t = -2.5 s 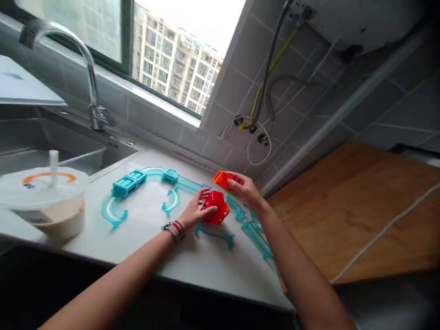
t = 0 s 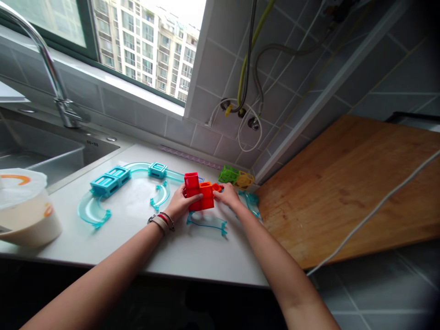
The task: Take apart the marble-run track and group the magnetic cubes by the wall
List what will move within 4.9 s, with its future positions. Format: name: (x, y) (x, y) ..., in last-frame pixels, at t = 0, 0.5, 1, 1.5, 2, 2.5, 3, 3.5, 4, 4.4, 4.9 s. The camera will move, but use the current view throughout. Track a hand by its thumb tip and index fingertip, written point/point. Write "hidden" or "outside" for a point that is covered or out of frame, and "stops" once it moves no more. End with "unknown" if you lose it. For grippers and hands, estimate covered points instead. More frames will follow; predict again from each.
left hand: (203, 195)/(198, 184) (202, 194)/(197, 184) (205, 203)/(201, 186) (205, 203)/(202, 186) (205, 204)/(202, 187) (205, 205)/(203, 187) (206, 205)/(204, 187) (209, 198)/(203, 184) stops
right hand: (214, 192)/(217, 188) (224, 187)/(228, 186) (216, 194)/(220, 182) (212, 201)/(215, 184) (219, 184)/(214, 181) (217, 187)/(221, 184) (216, 187)/(219, 191) (212, 193)/(217, 193) (209, 205)/(210, 191) (210, 205)/(212, 191) (204, 207)/(207, 200)

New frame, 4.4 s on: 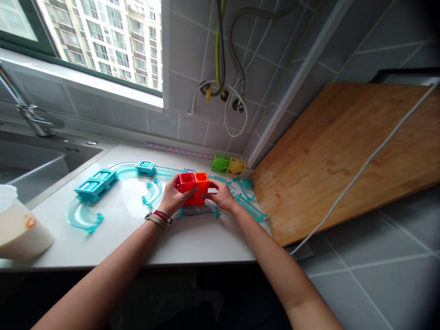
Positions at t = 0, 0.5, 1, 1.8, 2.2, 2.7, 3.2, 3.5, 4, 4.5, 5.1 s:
red and orange magnetic cube stack: (192, 189) (192, 189) (193, 189) (192, 188) (190, 188) (190, 189) (191, 188) (184, 182) (194, 188) (194, 191) (193, 187)
orange magnetic cube: (201, 180) (202, 180) (203, 180) (202, 179) (198, 179) (200, 181) (200, 179) (192, 173) (203, 180) stops
left hand: (198, 188)/(190, 179) (198, 189)/(191, 180) (202, 194)/(194, 180) (198, 191)/(193, 178) (197, 190)/(190, 178) (196, 191)/(191, 180) (197, 192)/(189, 177) (193, 185)/(185, 173) (200, 197)/(194, 178) (180, 177)/(188, 170) (200, 192)/(189, 175)
right hand: (201, 195)/(203, 182) (196, 198)/(199, 191) (199, 203)/(198, 189) (203, 192)/(203, 186) (201, 192)/(199, 190) (201, 188)/(196, 189) (201, 204)/(198, 191) (204, 201)/(204, 192) (202, 204)/(198, 189) (205, 175)/(197, 170) (206, 175)/(203, 170)

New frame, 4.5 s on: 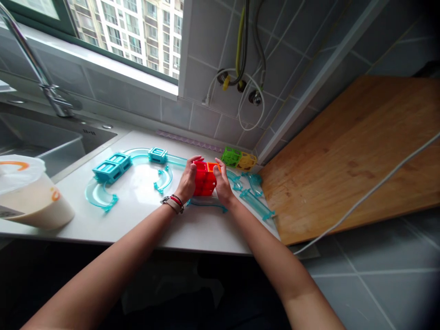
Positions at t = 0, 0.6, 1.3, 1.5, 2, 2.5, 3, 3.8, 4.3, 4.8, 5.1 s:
red and orange magnetic cube stack: (204, 180) (203, 175) (207, 179) (207, 178) (203, 178) (201, 171) (209, 170) (217, 169) (226, 216) (232, 219) (234, 219)
left hand: (193, 164)/(200, 159) (210, 181)/(200, 164) (206, 179)/(205, 168) (207, 179)/(203, 163) (204, 181)/(200, 162) (203, 179)/(193, 156) (201, 175)/(200, 161) (206, 189)/(206, 186) (208, 183)/(209, 175) (235, 234)/(234, 205) (229, 237)/(233, 201)
right hand: (217, 165)/(208, 159) (218, 164)/(214, 160) (218, 182)/(217, 175) (228, 169)/(221, 164) (216, 168)/(212, 170) (207, 177)/(204, 162) (210, 176)/(211, 167) (219, 177)/(227, 171) (239, 226)/(235, 217) (234, 246)/(234, 213) (235, 241)/(236, 202)

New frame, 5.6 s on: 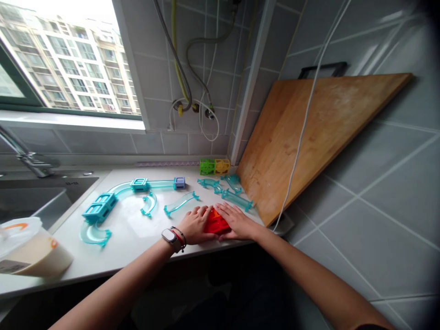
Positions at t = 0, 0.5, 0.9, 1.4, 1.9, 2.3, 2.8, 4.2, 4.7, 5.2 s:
red and orange magnetic cube stack: (217, 222) (215, 224) (209, 195) (190, 152) (192, 159) (192, 163) stops
left hand: (218, 237)/(214, 207) (213, 234)/(215, 210) (211, 207)/(210, 191) (192, 157)/(187, 148) unknown
right hand: (220, 243)/(215, 208) (224, 240)/(221, 204) (216, 185)/(213, 186) (204, 209)/(202, 203) (197, 221)/(198, 215) (197, 222)/(197, 215) (197, 222)/(197, 216) (197, 224)/(197, 217) (197, 224)/(195, 218) (198, 223)/(196, 221)

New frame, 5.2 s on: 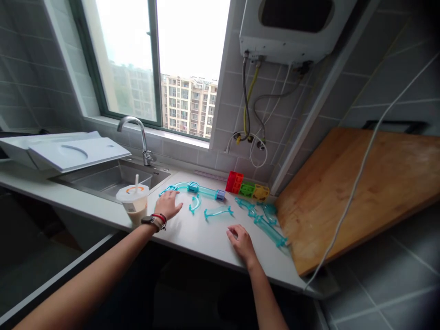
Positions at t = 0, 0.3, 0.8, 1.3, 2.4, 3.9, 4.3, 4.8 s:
teal double magnetic cube block: (167, 192) (171, 192) (176, 192) (177, 192) (172, 199) (177, 197) (174, 192) (182, 200)
left hand: (182, 204)/(180, 194) (175, 199)/(171, 188) (179, 194)/(176, 187) (183, 193)/(176, 188) (169, 194)/(168, 193) (180, 199)/(177, 191) (173, 191)/(167, 184) (178, 193)/(175, 185)
right hand: (229, 232)/(227, 230) (230, 230)/(228, 230) (229, 230)/(227, 230) (192, 227)/(194, 215) (183, 203)/(178, 194) (193, 180)/(193, 185) (193, 185)/(198, 178) (177, 206)/(184, 190)

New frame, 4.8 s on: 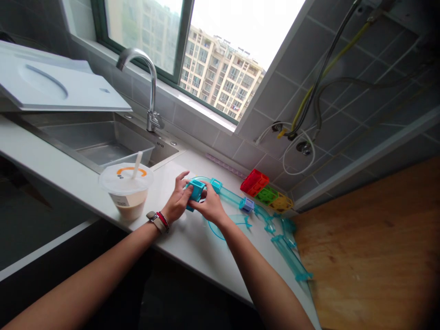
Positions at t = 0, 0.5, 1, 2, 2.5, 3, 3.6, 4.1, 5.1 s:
teal double magnetic cube block: (195, 194) (202, 192) (202, 194) (194, 187) (189, 179) (193, 184) (201, 198) (199, 193) (198, 197)
teal single magnetic cube: (215, 186) hidden hidden (213, 183) (212, 185) (211, 183) (209, 179) (213, 176) (219, 189)
curved translucent teal track: (202, 180) (202, 180) (202, 180) (202, 180) (201, 180) (208, 172) (220, 156) (227, 155) (243, 183)
left hand: (193, 186)/(189, 172) (198, 189)/(201, 182) (199, 193)/(206, 188) (195, 188)/(198, 181) (190, 181)/(190, 181) (193, 185)/(195, 181) (202, 200)/(204, 186) (199, 193)/(200, 182) (203, 206)/(201, 183)
right hand: (187, 202)/(198, 181) (202, 196)/(212, 180) (211, 193)/(212, 183) (207, 184)/(211, 178) (207, 186)/(212, 179) unknown

